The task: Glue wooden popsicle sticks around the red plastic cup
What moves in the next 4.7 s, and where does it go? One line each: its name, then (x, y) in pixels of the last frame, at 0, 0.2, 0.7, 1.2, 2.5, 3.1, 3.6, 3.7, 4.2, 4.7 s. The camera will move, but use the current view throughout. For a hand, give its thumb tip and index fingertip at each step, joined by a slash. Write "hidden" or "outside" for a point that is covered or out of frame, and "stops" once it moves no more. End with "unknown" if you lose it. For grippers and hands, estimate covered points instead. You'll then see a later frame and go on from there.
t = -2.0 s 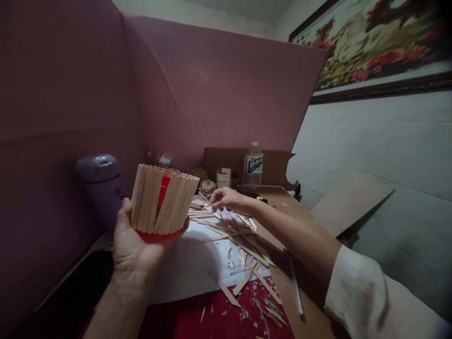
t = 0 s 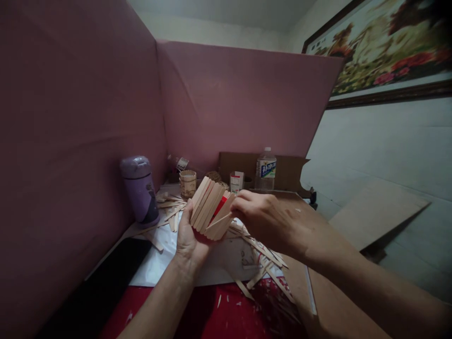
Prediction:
thin wooden stick piece: (220, 220) (220, 219) (232, 209) (216, 214) (220, 213) (227, 291) (227, 260) (226, 253) (226, 220) (221, 211)
left hand: (195, 200)/(212, 202) (194, 200)/(213, 202) (196, 201)/(214, 200) (197, 202)/(215, 203) (202, 204)/(221, 208) (193, 202)/(211, 201) (193, 201)/(209, 198) (195, 202)/(212, 199) (198, 203)/(217, 203) (200, 203)/(217, 207)
right hand: (236, 209)/(233, 214) (241, 212)/(234, 220) (229, 206)/(230, 181) (223, 203)/(222, 193) (232, 203)/(228, 206) (234, 248)/(236, 253) (224, 272)/(218, 276) (233, 241)/(219, 227) (231, 201)/(232, 198) (233, 190)/(232, 189)

